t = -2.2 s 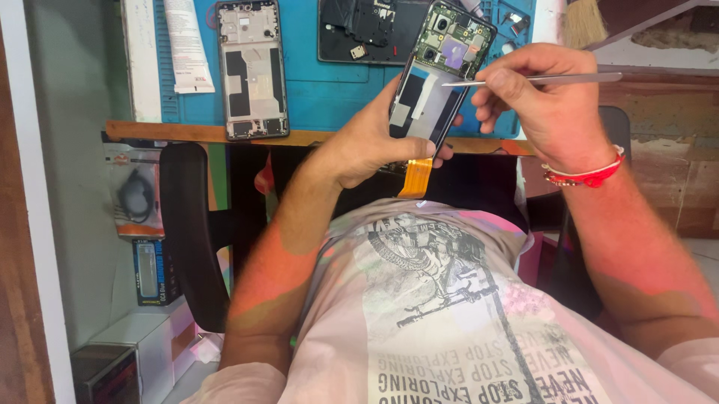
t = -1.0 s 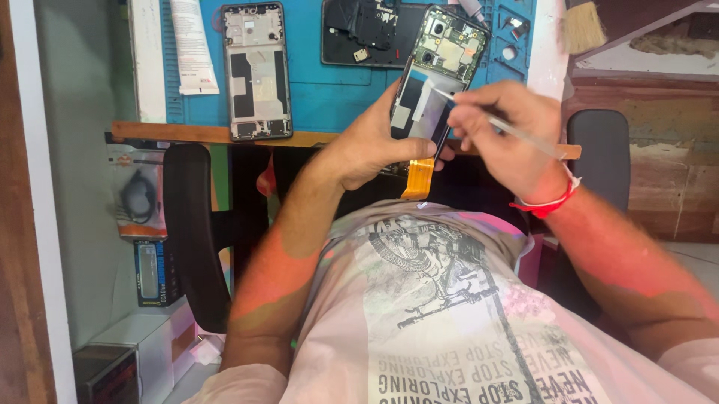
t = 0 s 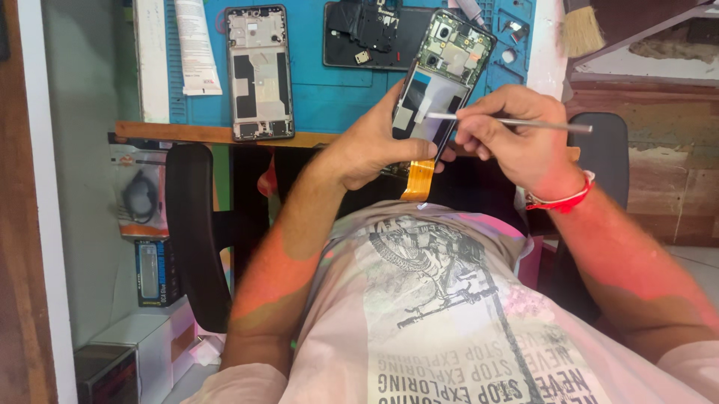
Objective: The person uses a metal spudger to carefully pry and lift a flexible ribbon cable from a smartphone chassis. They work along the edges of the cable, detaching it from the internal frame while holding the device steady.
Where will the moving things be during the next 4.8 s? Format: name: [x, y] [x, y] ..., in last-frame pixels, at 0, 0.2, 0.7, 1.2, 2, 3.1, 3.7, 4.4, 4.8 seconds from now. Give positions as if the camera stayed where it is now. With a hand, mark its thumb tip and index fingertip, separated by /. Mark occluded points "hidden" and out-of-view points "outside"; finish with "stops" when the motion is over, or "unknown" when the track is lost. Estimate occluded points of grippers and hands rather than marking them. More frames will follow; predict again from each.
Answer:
metal tweezers: [510, 121] [508, 128] [484, 120] [528, 124] [539, 101] [520, 122] [509, 127] [515, 118] [508, 123]
clear plastic film with blue tab: [434, 109] [430, 106] [430, 108] [434, 112] [439, 117] [440, 117] [435, 130] [440, 141] [442, 147]
left hand: [434, 148]/[434, 80] [434, 146]/[431, 77] [435, 154]/[428, 80] [435, 152]/[428, 78] [438, 161]/[443, 85] [435, 160]/[443, 86] [400, 81]/[447, 104] [418, 131]/[446, 89] [420, 137]/[434, 79]
right hand: [470, 119]/[466, 119] [473, 122]/[468, 118] [446, 118]/[454, 92] [538, 117]/[505, 67] [507, 92]/[499, 88] [479, 107]/[476, 120] [475, 117]/[471, 131] [501, 113]/[489, 131] [500, 114]/[487, 136]

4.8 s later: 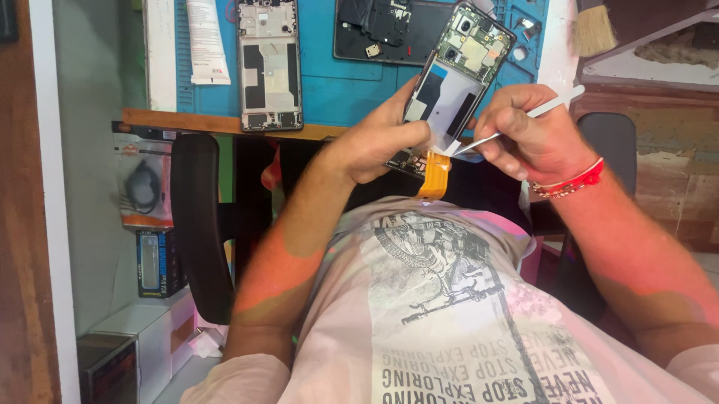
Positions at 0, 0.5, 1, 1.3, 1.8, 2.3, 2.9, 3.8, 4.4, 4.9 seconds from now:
open smartphone chassis with green circuit board: [452, 90] [451, 93] [451, 92] [449, 91] [446, 91] [430, 84] [419, 83] [426, 80] [383, 69] [396, 70]
metal tweezers: [519, 121] [510, 122] [524, 115] [523, 114] [546, 100] [639, 81] [630, 187] [524, 152] [497, 84] [495, 81]
clear plastic film with blue tab: [452, 144] [458, 150] [462, 138] [465, 134] [472, 122] [539, 101] [529, 158] [555, 158] stops
orange ribbon cable: [435, 176] [431, 177] [439, 174] [438, 172] [437, 170] [433, 160] [426, 149] [437, 154] [423, 145] [448, 139]
left hand: [430, 133]/[444, 76] [423, 127]/[440, 77] [428, 131]/[451, 74] [432, 134]/[445, 72] [430, 112]/[427, 75] [415, 86]/[442, 73] [407, 82]/[436, 67] [401, 77]/[434, 65] [325, 60]/[416, 56] [348, 43]/[417, 8]
right hand: [511, 112]/[497, 133] [509, 106]/[490, 133] [525, 99]/[506, 127] [531, 95]/[512, 121] [551, 78]/[529, 108] [659, 51]/[622, 93] [588, 163]/[582, 148] [468, 159]/[471, 138] [491, 101]/[494, 89] [467, 140]/[481, 75]

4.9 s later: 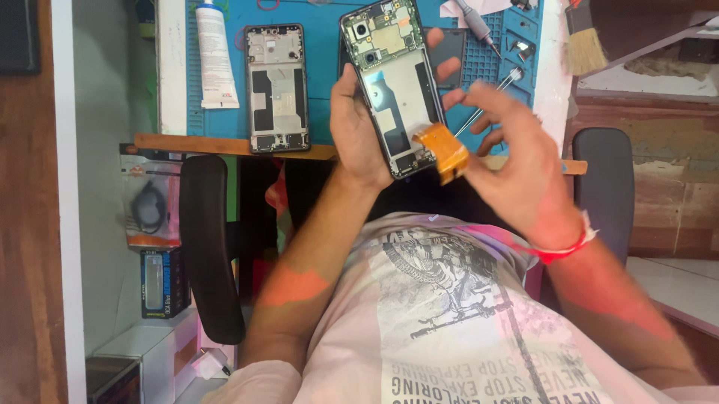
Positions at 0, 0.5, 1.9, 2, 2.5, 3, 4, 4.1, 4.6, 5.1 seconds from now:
open smartphone chassis with green circuit board: [394, 88] [403, 100] [365, 96] [357, 88] [344, 68] [381, 85] [404, 97] [405, 99] stops
orange ribbon cable: [445, 150] [445, 133] [410, 119] [403, 109] [411, 71] [421, 103] [437, 117] [437, 117] [437, 102] [419, 104]
left hand: [349, 63]/[413, 31] [329, 76]/[413, 47] [295, 77]/[363, 40] [289, 71]/[353, 34] [280, 52]/[324, 9] [303, 67]/[388, 34] [326, 68]/[412, 40] [328, 68]/[413, 40] [336, 71]/[428, 51] [347, 76]/[431, 53]
right hand: [463, 151]/[474, 91] [441, 135]/[477, 104] [414, 107]/[418, 93] [408, 98]/[416, 83] [430, 71]/[417, 47] [417, 87]/[427, 65] [449, 97]/[468, 88] [449, 99]/[459, 90] [424, 119]/[439, 82] [428, 114]/[425, 85]

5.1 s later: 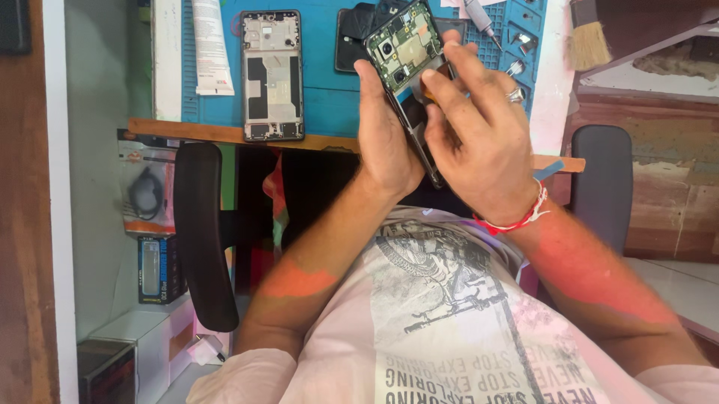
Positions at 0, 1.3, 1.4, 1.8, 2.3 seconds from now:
open smartphone chassis with green circuit board: [419, 90] [423, 94] [423, 96] [421, 108] [420, 105]
orange ribbon cable: [428, 98] hidden hidden [427, 107] [434, 116]
left hand: [354, 66]/[443, 44] [369, 73]/[426, 38] [369, 75]/[412, 31] [362, 71]/[406, 31] [360, 78]/[407, 32]

